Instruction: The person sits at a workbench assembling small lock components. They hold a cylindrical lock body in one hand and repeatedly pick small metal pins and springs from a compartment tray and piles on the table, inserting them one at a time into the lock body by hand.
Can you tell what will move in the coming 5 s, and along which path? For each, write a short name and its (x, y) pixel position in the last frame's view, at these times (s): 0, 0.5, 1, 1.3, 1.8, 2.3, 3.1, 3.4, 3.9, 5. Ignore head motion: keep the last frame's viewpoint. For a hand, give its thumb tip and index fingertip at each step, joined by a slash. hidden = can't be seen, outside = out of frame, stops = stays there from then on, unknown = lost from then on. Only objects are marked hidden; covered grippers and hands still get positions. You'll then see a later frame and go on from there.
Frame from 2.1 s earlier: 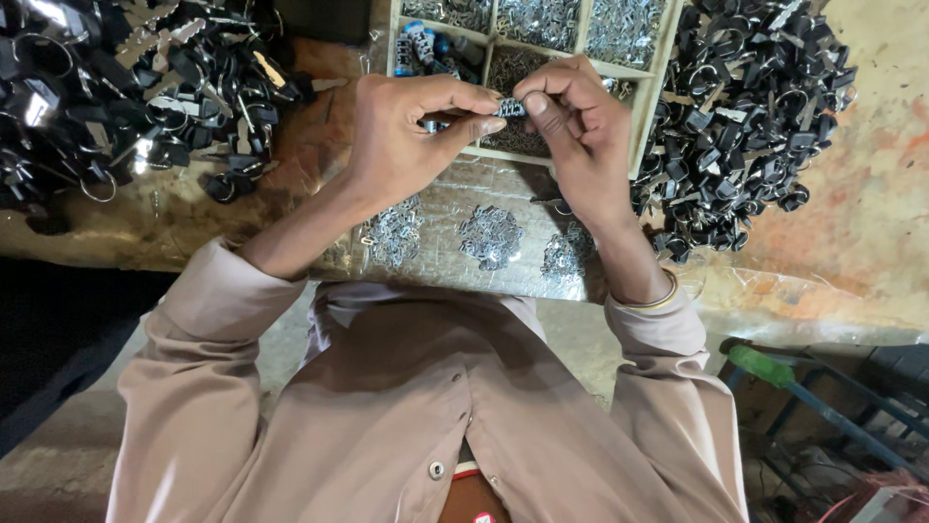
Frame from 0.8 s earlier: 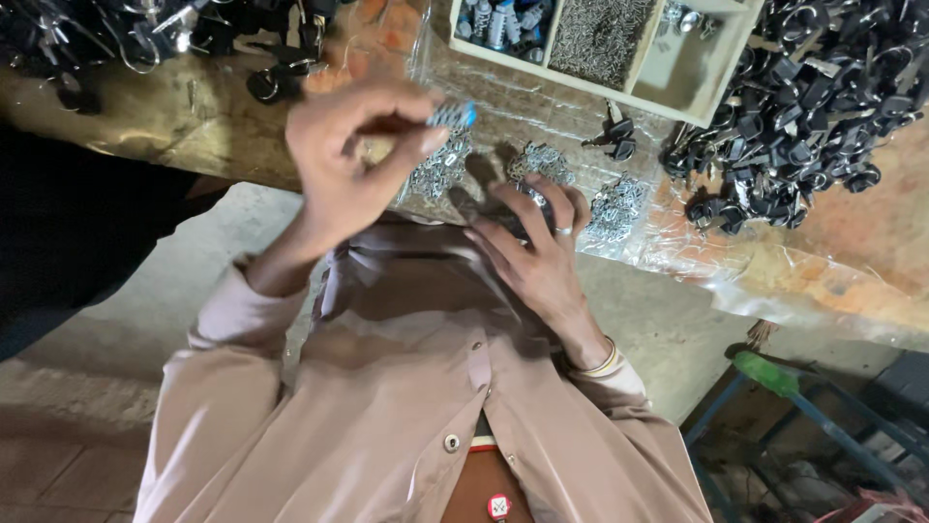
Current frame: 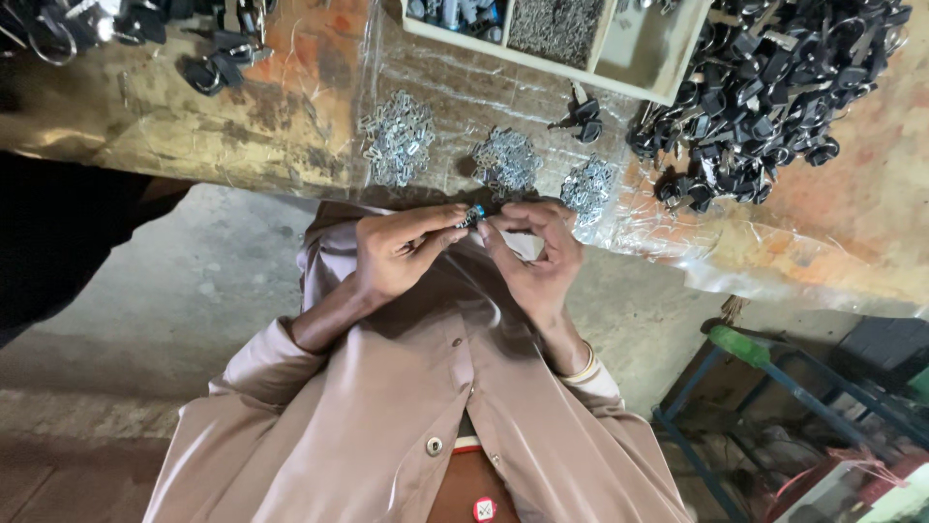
blue-tipped lock cylinder: (470, 216) (465, 217) (458, 212) (458, 209) (422, 204) (441, 214) (477, 229) (470, 224) (460, 213) (391, 206)
left hand: (457, 232)/(457, 211) (447, 231)/(448, 212) (444, 227)/(441, 208) (444, 227)/(445, 204) (411, 221)/(407, 202) (424, 229)/(423, 211) (458, 243)/(463, 229) (453, 237)/(454, 220) (444, 228)/(445, 209) (379, 224)/(377, 203)
right hand: (487, 229)/(509, 210) (486, 237)/(490, 212) (500, 237)/(504, 226) (484, 226)/(485, 213) (449, 217)/(449, 194) (483, 224)/(492, 219) (500, 242)/(502, 229) (523, 244)/(549, 219) (513, 250)/(511, 240) (430, 215)/(448, 173)

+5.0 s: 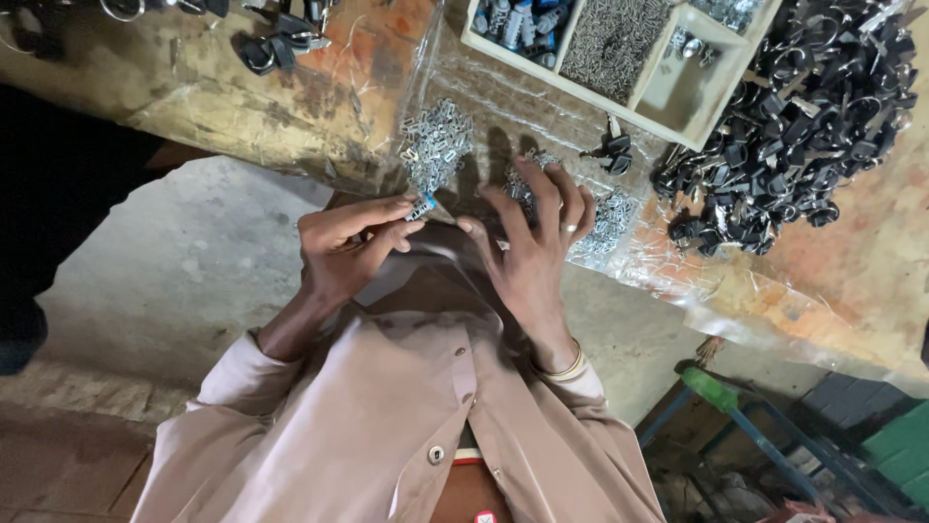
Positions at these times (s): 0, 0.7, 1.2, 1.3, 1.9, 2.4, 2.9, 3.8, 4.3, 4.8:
blue-tipped lock cylinder: (420, 208) (461, 217) (464, 217) (464, 217) (430, 206) (464, 218) (474, 217) (492, 237) (496, 246) hidden
black-headed key set: (614, 150) (614, 150) (614, 150) (614, 150) (614, 150) (614, 150) (614, 150) (605, 249) (539, 250) hidden
left hand: (404, 223)/(406, 203) (444, 234)/(447, 212) (440, 235)/(445, 216) (440, 234)/(446, 216) (418, 225)/(416, 203) (451, 234)/(450, 210) (456, 234)/(460, 221) (479, 230)/(493, 222) (493, 256)/(492, 230) (498, 251)/(494, 217)
right hand: (456, 222)/(482, 184) (472, 238)/(477, 228) (468, 236)/(486, 221) (466, 236)/(484, 220) (462, 218)/(483, 182) (497, 237)/(502, 231) (475, 238)/(495, 223) (595, 233)/(611, 219) (519, 260)/(519, 241) outside

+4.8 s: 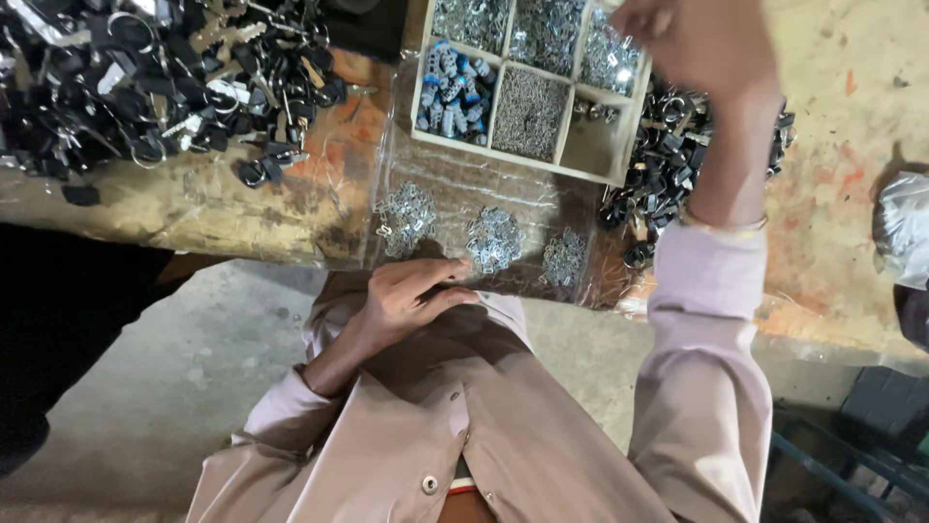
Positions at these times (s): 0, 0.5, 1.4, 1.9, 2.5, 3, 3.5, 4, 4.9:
blue-tipped lock cylinder: hidden hidden hidden (504, 100) (523, 109) (519, 115) (521, 116) (519, 117) (514, 120)
black-headed key set: hidden (640, 247) (558, 182) (562, 201) stops
left hand: (471, 297)/(461, 269) (458, 235)/(459, 210) (472, 120)/(458, 109) (491, 109)/(489, 94) (516, 122)/(518, 97) (516, 127)/(515, 104) stops
right hand: (638, 14)/(625, 4) (655, 204)/(659, 190) (555, 210)/(562, 194) (546, 125)/(552, 117) (546, 115)/(547, 105) (536, 113)/(539, 98) (541, 116)/(538, 104) (537, 114)/(535, 107) (527, 121)/(529, 113)

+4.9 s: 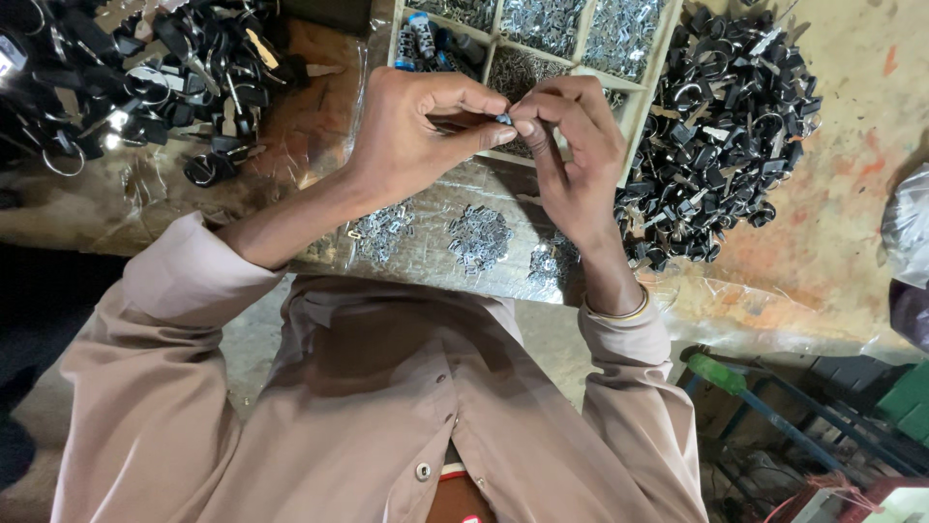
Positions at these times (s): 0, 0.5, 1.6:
blue-tipped lock cylinder: (504, 119) (516, 104) (519, 121)
right hand: (519, 119)/(521, 111) (534, 116)/(545, 106) (539, 110)/(539, 105)

